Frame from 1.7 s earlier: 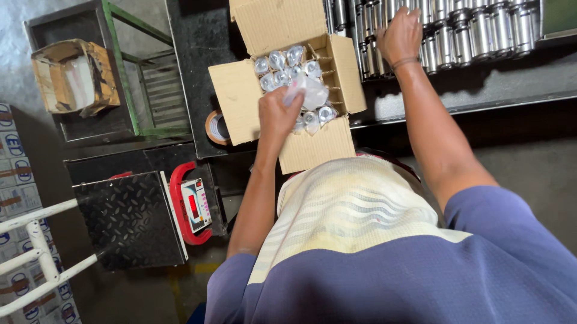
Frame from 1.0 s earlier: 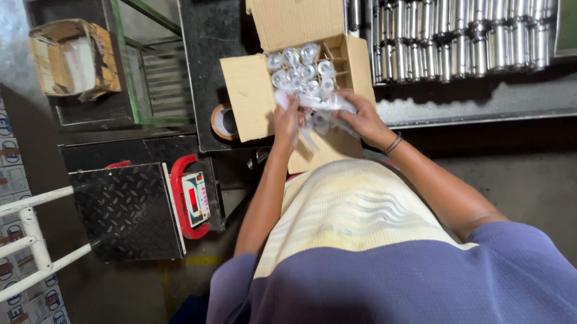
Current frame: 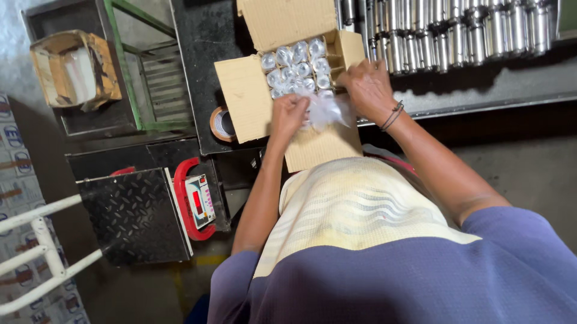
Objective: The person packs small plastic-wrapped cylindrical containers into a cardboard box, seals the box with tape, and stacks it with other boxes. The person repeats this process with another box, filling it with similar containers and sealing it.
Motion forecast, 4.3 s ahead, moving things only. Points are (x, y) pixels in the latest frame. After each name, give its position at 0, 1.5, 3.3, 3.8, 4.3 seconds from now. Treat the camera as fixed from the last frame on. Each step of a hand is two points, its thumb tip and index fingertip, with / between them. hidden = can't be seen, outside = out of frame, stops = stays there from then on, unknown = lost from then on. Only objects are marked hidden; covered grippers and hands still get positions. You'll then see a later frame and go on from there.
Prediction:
clear plastic bag: (326, 108) (345, 108) hidden hidden hidden
left hand: (308, 96)/(309, 103) (346, 110)/(335, 104) (187, 124)/(186, 125) unknown
right hand: (328, 100)/(334, 87) (355, 104)/(350, 93) (392, 68)/(405, 42) (373, 82)/(402, 72) (373, 79)/(405, 72)

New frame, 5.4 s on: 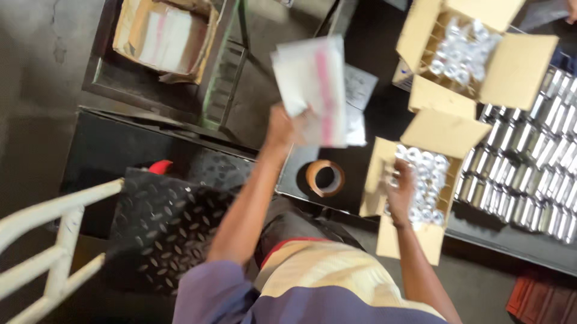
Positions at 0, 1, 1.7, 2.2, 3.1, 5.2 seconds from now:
stack of pink-striped plastic bags: (313, 90) (411, 253) (408, 247) (434, 249) (436, 208) (418, 192)
left hand: (309, 112)/(309, 107) (374, 239)/(382, 202) (377, 227)/(385, 211) (385, 232)/(400, 213) (421, 188)/(417, 180) outside
right hand: (386, 179)/(402, 164) (406, 234)/(396, 213) (409, 240)/(408, 223) (425, 238)/(425, 218) (410, 214)/(409, 209) (406, 197)/(403, 190)

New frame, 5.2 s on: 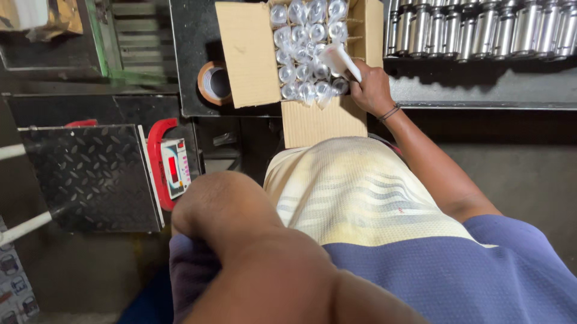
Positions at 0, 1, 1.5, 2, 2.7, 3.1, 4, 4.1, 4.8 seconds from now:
stack of pink-striped plastic bags: (343, 61) (348, 93) (366, 72) (335, 57) (296, 106) (302, 105) (317, 63) (317, 62) (297, 107)
steel cylinder: hidden hidden hidden hidden hidden hidden hidden (387, 64) (346, 47)
clear plastic bag: hidden (384, 61) (364, 108) (354, 68) (347, 69) hidden hidden hidden hidden
clear plastic bag: hidden hidden hidden hidden hidden hidden (345, 63) (344, 60) (341, 46)
left hand: outside (345, 69)/(349, 65) (379, 79)/(374, 66) (351, 58)/(342, 68) (304, 77)/(302, 84) (312, 87)/(314, 79) (331, 61)/(322, 73) (334, 62)/(329, 65) (306, 79)/(305, 84)
right hand: (355, 77)/(349, 70) (398, 56)/(392, 63) (383, 89)/(392, 57) unknown

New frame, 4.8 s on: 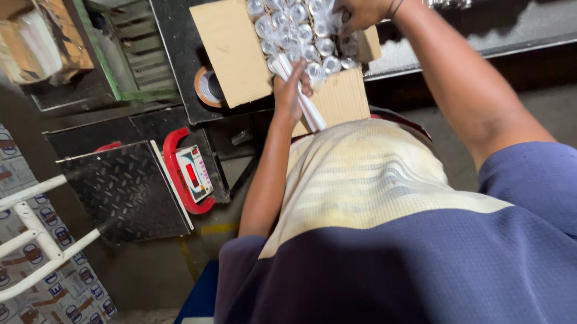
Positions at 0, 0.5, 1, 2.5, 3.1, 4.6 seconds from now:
stack of pink-striped plastic bags: (299, 94) (310, 77) (323, 69) (309, 76) (294, 98) (295, 45)
steel cylinder: hidden hidden hidden (343, 36) outside outside
clear plastic bag: hidden hidden (354, 29) (338, 53) outside hidden
left hand: (303, 63)/(303, 68) (298, 55)/(306, 47) (320, 39)/(323, 28) (318, 51)/(320, 56) (295, 62)/(296, 60) (312, 34)/(305, 41)
right hand: (332, 48)/(323, 19) (317, 56)/(325, 41) (359, 23)/(361, 27) (345, 44)/(339, 41) (334, 4)/outside outside

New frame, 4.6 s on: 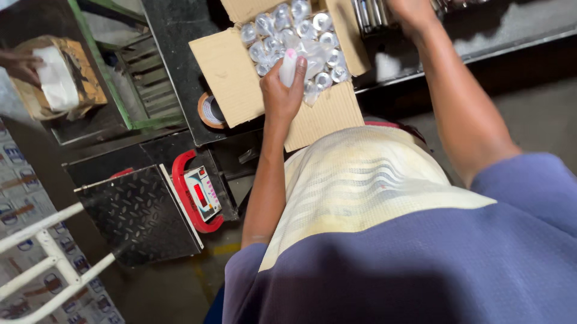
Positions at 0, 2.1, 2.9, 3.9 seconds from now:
cardboard box with dividers: (296, 52) (300, 71) (288, 99) (297, 109)
stack of pink-striped plastic bags: (288, 68) (289, 131) (227, 92) (270, 137)
left hand: (303, 58)/(298, 64) (300, 125)/(291, 113) (259, 103)/(196, 86) (313, 112)/(299, 87)
right hand: outside/(375, 13) (328, 71)/(324, 64) (301, 114)/(308, 81) (268, 120)/(265, 104)

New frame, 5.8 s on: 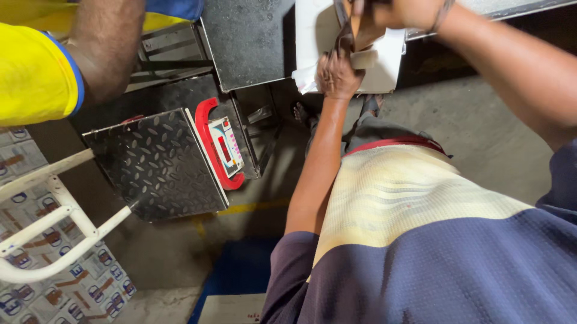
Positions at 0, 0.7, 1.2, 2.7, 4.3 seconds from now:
cardboard box with dividers: (350, 45) (350, 64) (339, 54) (372, 23) (180, 130)
brown tape roll: (359, 20) hidden hidden (244, 63) (244, 63)
stack of pink-striped plastic bags: (308, 78) (329, 80) (312, 130) (326, 117) hidden
left hand: (364, 60)/(346, 30) (372, 75)/(342, 79) (348, 85)/(338, 85) (326, 83)/(332, 81) (192, 186)/(201, 174)

